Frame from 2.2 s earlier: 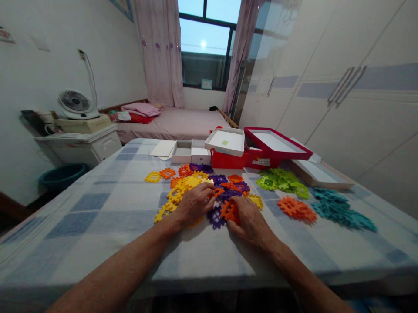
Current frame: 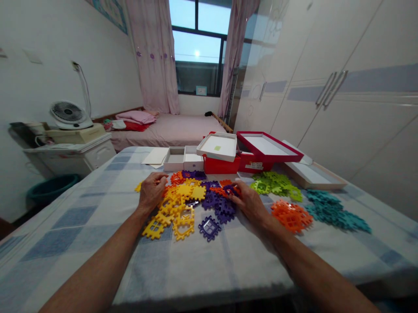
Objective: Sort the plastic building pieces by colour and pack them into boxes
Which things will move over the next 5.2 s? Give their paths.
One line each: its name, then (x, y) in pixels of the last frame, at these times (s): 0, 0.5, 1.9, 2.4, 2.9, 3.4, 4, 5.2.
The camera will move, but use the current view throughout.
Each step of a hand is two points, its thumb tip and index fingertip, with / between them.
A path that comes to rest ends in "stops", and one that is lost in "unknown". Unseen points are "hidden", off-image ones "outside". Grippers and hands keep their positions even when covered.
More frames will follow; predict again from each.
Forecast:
small bunch of orange pieces: (223, 188) (223, 188) (224, 185) (273, 185) (292, 210) (314, 237) stops
right hand: (230, 195)/(230, 186) (231, 195)/(229, 194) (224, 188)/(219, 172) (271, 188)/(267, 177) unknown

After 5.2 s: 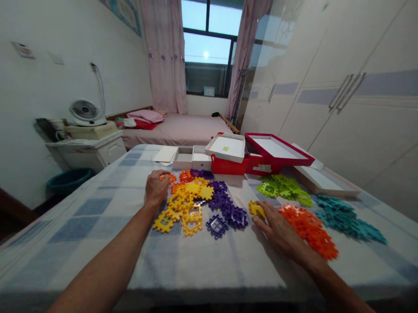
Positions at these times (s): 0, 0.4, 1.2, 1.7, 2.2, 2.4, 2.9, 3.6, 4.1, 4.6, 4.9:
yellow square piece: (257, 210) (206, 193) (210, 210) stops
large bunch of orange pieces: (185, 177) (185, 177) (185, 177) (193, 178) (189, 180) (188, 179) (189, 177) (186, 177) (189, 165) (187, 173) (244, 175)
orange open-frame piece: (168, 178) hidden hidden (171, 176) (173, 177) (170, 174) (172, 172) (175, 176) (173, 171) hidden hidden
left hand: (167, 176)/(170, 174) (176, 179)/(179, 181) (184, 185)/(182, 178) (172, 177)/(169, 173) (174, 178)/(171, 173) (172, 175)/(170, 172) (175, 171)/(172, 168) (175, 171)/(176, 171) (168, 168)/(174, 170) (177, 168)/(187, 173) (174, 167)/(186, 174)
right hand: (255, 217)/(254, 203) (209, 190)/(206, 180) (193, 182)/(187, 178) (200, 172)/(196, 169) (189, 185)/(189, 179) (190, 181)/(190, 178) (188, 177)/(192, 174) (187, 179)/(189, 182) (190, 167)/(189, 165) (188, 173)/(186, 168) (245, 179)/(243, 172)

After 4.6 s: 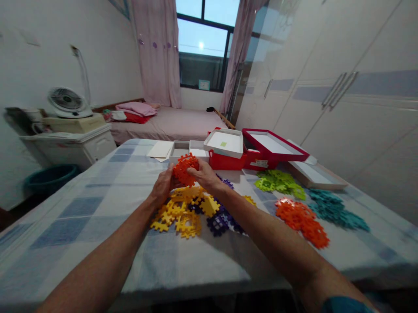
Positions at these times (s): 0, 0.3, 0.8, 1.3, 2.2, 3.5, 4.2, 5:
large bunch of orange pieces: (186, 170) (248, 172) (283, 212) (275, 218) (275, 218) (275, 218) (275, 218) hidden
yellow rimmed square piece: (250, 202) (250, 202) (250, 202) (250, 202) (246, 200) (240, 182) (218, 224) (213, 232)
yellow building piece: hidden (208, 187) (208, 187) (208, 187) (208, 187) (208, 186) (209, 181) (179, 176)
left hand: (175, 164)/(186, 169) (172, 163)/(184, 171) (173, 164)/(179, 172) (172, 165)/(179, 173) (171, 166)/(177, 172) (209, 190)/(206, 182) (212, 184)/(209, 182) (186, 179)/(183, 168)
right hand: (187, 170)/(184, 164) (248, 175)/(246, 168) (282, 208)/(277, 194) (276, 206)/(272, 195) (249, 203)/(245, 195) (238, 186)/(235, 178) (223, 238)/(211, 219) (226, 191)/(223, 180)

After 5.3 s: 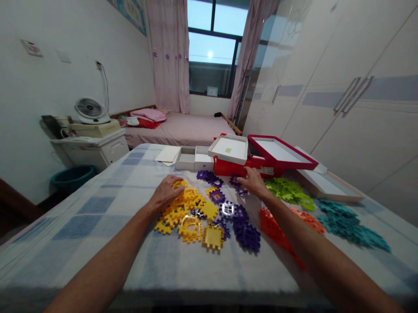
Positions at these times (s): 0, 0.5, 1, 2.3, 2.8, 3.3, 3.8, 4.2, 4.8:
yellow square piece: (210, 210) (210, 210) (210, 210) (210, 210) (210, 210) (210, 210) (207, 210) (194, 230) (194, 230)
bunch of purple pieces: (247, 235) (241, 222) (226, 195) (226, 186) (237, 188) stops
yellow square piece: hidden hidden hidden (209, 189) (207, 188) (203, 180) (183, 194) stops
purple building piece: hidden hidden hidden (199, 214) (199, 214) (199, 214) (199, 214) (199, 214) (207, 208)
left hand: (184, 186)/(184, 182) (189, 187)/(187, 185) (188, 187)/(186, 185) (186, 184)/(186, 190) (188, 183)/(188, 188) (181, 176)/(185, 183) stops
right hand: (238, 179)/(240, 169) (246, 234)/(231, 205) (229, 198)/(223, 185) (230, 178)/(228, 173) (211, 189)/(209, 190) (209, 177)/(203, 174) (208, 213)/(210, 206) (201, 209)/(202, 198) (210, 207)/(212, 205)

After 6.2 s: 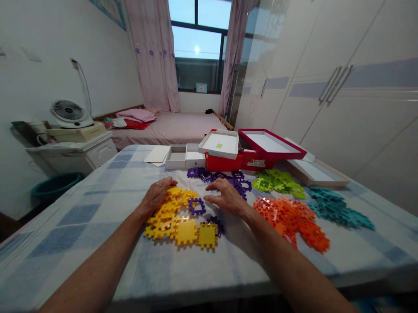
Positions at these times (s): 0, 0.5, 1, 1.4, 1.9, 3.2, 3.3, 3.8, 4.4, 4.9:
purple open-frame piece: (197, 206) (196, 197) hidden hidden hidden hidden hidden hidden hidden hidden
purple window piece: (217, 225) (217, 225) (217, 225) (217, 218) (221, 184) hidden hidden hidden hidden hidden
heap of yellow pieces: (172, 217) (172, 217) (174, 215) (191, 219) stops
bunch of teal pieces: (328, 203) (328, 203) (328, 203) (328, 203) (328, 203) (328, 203) (328, 203) (321, 202) (320, 200) (319, 196)
left hand: (172, 177)/(177, 185) (172, 178)/(177, 185) (175, 188)/(176, 181) (183, 195)/(185, 188) (182, 181)/(186, 181) (188, 177)/(191, 182) (188, 176)/(191, 182) (188, 177)/(191, 183) (191, 177)/(192, 183) (187, 178)/(189, 184)
right hand: (205, 196)/(207, 191) (204, 201)/(201, 200) (220, 232)/(208, 208) (224, 231)/(212, 216) (223, 193)/(222, 179) (316, 191)/(324, 179) (318, 192)/(328, 183) (314, 192)/(322, 188) stops

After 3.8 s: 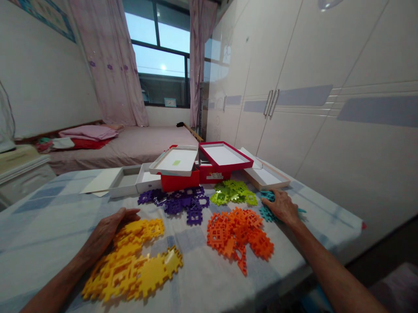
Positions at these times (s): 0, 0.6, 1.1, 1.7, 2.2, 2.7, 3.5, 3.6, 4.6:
bunch of teal pieces: (270, 205) (269, 203) (268, 200) (270, 195) (285, 174) (260, 176) stops
teal building piece: hidden hidden hidden hidden (292, 210) (292, 210) (286, 214) (286, 214) (279, 169)
right hand: (264, 197)/(270, 192) (263, 197)/(269, 192) (264, 195)/(269, 192) (265, 191)/(266, 187) (284, 166)/(283, 169) (276, 172)/(275, 174) (277, 217)/(277, 204) (278, 216)/(278, 204) (282, 161)/(286, 162)

